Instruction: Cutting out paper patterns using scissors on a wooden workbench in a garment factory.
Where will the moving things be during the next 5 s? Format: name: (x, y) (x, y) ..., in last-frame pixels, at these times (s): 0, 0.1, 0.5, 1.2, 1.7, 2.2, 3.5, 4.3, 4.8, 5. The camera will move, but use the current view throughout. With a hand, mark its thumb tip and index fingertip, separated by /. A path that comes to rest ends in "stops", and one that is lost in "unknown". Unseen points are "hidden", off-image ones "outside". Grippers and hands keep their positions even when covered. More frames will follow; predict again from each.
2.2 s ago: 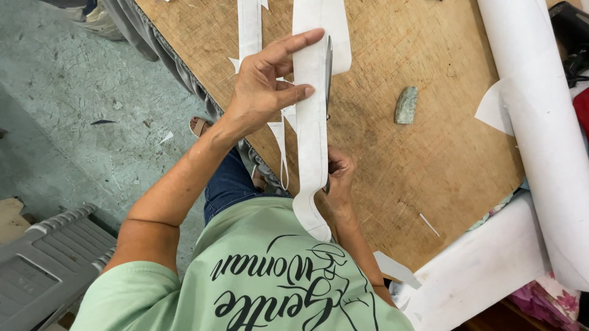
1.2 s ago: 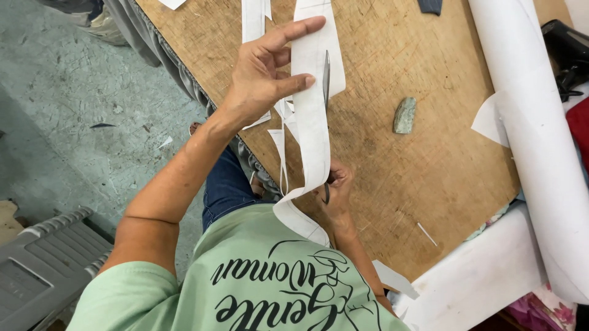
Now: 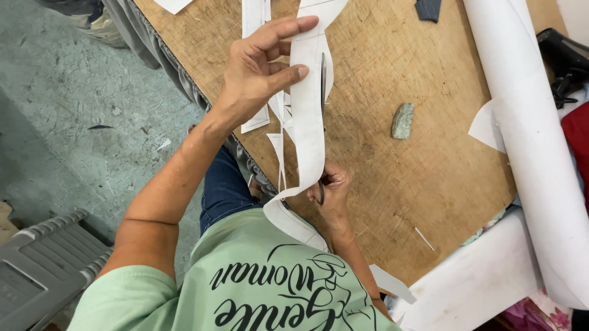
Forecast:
black-handled metal scissors: (323, 110) (323, 110) (327, 108) (323, 128) (324, 124) (323, 125) (318, 130) (316, 129) (349, 136) (363, 147)
long curved white paper pattern strip: (309, 143) (309, 143) (312, 152) (302, 155) (286, 146) (286, 145) (258, 145) (276, 143) (256, 129) (229, 129)
left hand: (310, 70)/(309, 25) (310, 73)/(307, 23) (313, 92)/(311, 45) (313, 96)/(317, 51) (310, 92)/(313, 51) (302, 92)/(314, 57) (270, 94)/(307, 68) (264, 94)/(301, 74) (242, 58)/(246, 12) (217, 49)/(208, 16)
right hand: (309, 175)/(310, 183) (309, 176)/(310, 183) (314, 179)/(313, 184) (310, 165)/(318, 182) (305, 162)/(317, 180) (305, 164)/(314, 183) (305, 171)/(318, 185) (304, 170)/(319, 183) (334, 154)/(344, 172) (347, 161)/(358, 181)

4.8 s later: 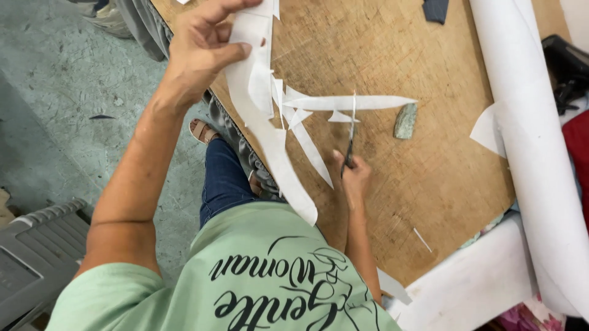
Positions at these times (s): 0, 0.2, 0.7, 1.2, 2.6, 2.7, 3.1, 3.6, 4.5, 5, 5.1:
black-handled metal scissors: (352, 136) (364, 147) (361, 151) (373, 135) stops
long curved white paper pattern strip: (260, 124) (234, 123) (262, 100) (326, 136) (246, 44) stops
long white paper pattern strip with square end: (261, 29) (261, 29) (261, 29) (261, 29) (261, 29) (261, 29) (261, 29) (261, 29) (279, 56) (342, 73) (342, 73)
long tapered white paper offcut: (350, 103) (350, 103) (350, 103) (350, 103) (350, 103) (350, 103) (350, 103) (360, 103) (356, 93) (341, 69) (340, 67)
long tapered white paper offcut: (308, 147) (308, 147) (308, 147) (308, 147) (308, 147) (308, 147) (308, 147) (318, 132) (340, 117) (350, 132) (359, 124)
thin curled white paper sliver: hidden hidden hidden hidden (301, 172) (300, 173) (308, 168) (308, 168) (309, 172) (305, 139) (306, 137)
left hand: (251, 52)/(257, 6) (226, 43)/(219, 9) (247, 75)/(242, 44) (323, 123)/(336, 100) (300, 133)/(322, 100) (297, 135)/(318, 108) (303, 120)/(305, 112) (321, 120)/(322, 113) (332, 94)/(338, 86) (320, 76)/(329, 61) (324, 75)/(329, 65)
right hand: (336, 153)/(345, 171) (348, 161)/(358, 182) (347, 172)/(356, 169) (344, 158)/(348, 139) (310, 147)/(311, 140) (312, 146)/(320, 136) (329, 144)/(340, 131) (318, 151)/(328, 143) (362, 137)/(367, 135) (377, 155)/(382, 156) (385, 154)/(390, 152)

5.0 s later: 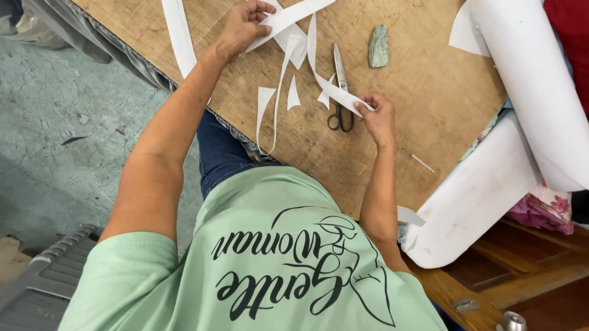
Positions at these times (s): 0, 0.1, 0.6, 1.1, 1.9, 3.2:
long tapered white paper offcut: (290, 16) (288, 14) (288, 47) (298, 42) (299, 38) (202, 43)
long tapered white paper offcut: (324, 83) (330, 72) (351, 84) (343, 77) (304, 55) (204, 69)
thin curled white paper sliver: (276, 106) (277, 103) (277, 111) (275, 115) (271, 117) (272, 106)
left hand: (271, 31)/(275, 11) (275, 28)/(276, 15) (247, 54)/(255, 53) (280, 67)/(278, 58) (295, 57)/(301, 62) (210, 39)/(203, 21)
right hand: (356, 100)/(361, 99) (363, 97)/(369, 93) (347, 117)/(354, 112) (332, 95)/(342, 94) (298, 72)/(302, 77) (287, 69)/(299, 49)

